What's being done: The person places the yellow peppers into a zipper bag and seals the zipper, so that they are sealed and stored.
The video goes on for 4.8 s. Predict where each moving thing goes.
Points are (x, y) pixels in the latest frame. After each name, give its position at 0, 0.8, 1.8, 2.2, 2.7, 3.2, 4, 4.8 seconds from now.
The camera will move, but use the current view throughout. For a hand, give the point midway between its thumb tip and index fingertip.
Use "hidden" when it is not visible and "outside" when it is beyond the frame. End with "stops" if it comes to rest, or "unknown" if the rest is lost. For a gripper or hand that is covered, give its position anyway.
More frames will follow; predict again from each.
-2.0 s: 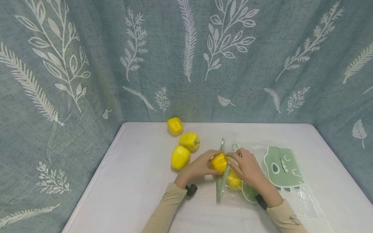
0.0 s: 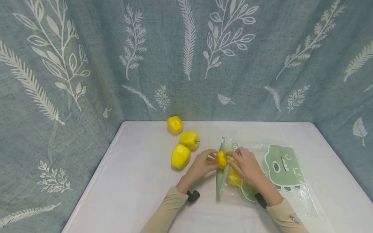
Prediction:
yellow bell pepper: (226, 160) (229, 158) (233, 159) stops
left hand: (212, 157) (214, 157) (216, 157) (217, 158) (213, 158) (208, 157) (195, 152) (180, 152)

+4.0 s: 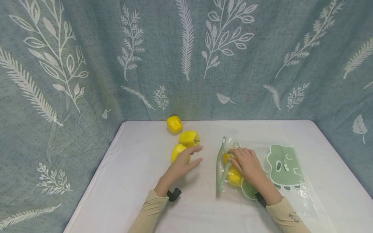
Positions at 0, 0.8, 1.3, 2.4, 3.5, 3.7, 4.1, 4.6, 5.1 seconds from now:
yellow bell pepper: (180, 155) (181, 156) (177, 155) (174, 154) (185, 159) (188, 161) (195, 164) (202, 167) (207, 171)
left hand: (195, 152) (180, 152) (171, 151) (169, 152) (179, 157) (182, 159) (188, 162) (195, 165) (200, 169)

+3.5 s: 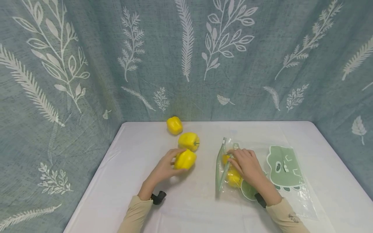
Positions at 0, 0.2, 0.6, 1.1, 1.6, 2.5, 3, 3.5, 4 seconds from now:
yellow bell pepper: (185, 160) (188, 162) (195, 165) (202, 168) (207, 172) (212, 171) (213, 170) (214, 168) (218, 170)
left hand: (179, 158) (182, 160) (188, 163) (195, 166) (200, 170) (205, 171) (204, 169) (204, 167) (206, 169)

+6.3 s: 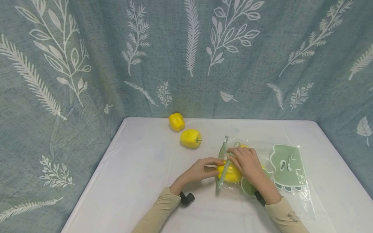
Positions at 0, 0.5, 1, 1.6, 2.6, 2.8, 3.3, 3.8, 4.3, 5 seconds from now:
left hand: (213, 167) (212, 167) (210, 168) (211, 171) (215, 171) (215, 170) (209, 165) (198, 155) (188, 147) (182, 138)

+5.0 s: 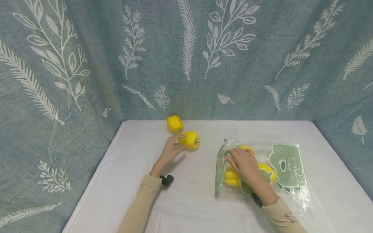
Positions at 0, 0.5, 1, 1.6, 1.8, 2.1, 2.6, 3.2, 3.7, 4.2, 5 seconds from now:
yellow bell pepper: (189, 140) (189, 140) (189, 139) (190, 139) (191, 140) (192, 142) (195, 144) (202, 149) (208, 157) (211, 159) (216, 159)
left hand: (180, 140) (181, 138) (181, 138) (182, 138) (184, 138) (185, 140) (187, 142) (194, 147) (200, 154) (203, 155) (209, 156)

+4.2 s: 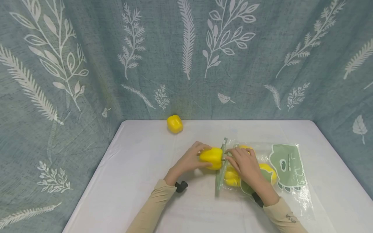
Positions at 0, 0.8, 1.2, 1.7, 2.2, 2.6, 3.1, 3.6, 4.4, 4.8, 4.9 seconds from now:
yellow bell pepper: (212, 159) (216, 159) (218, 158) (218, 159) (219, 158) (221, 157) (225, 158) (227, 158) (231, 161) stops
left hand: (204, 155) (209, 156) (211, 155) (207, 155) (207, 154) (209, 153) (211, 154) (211, 155) (214, 157) stops

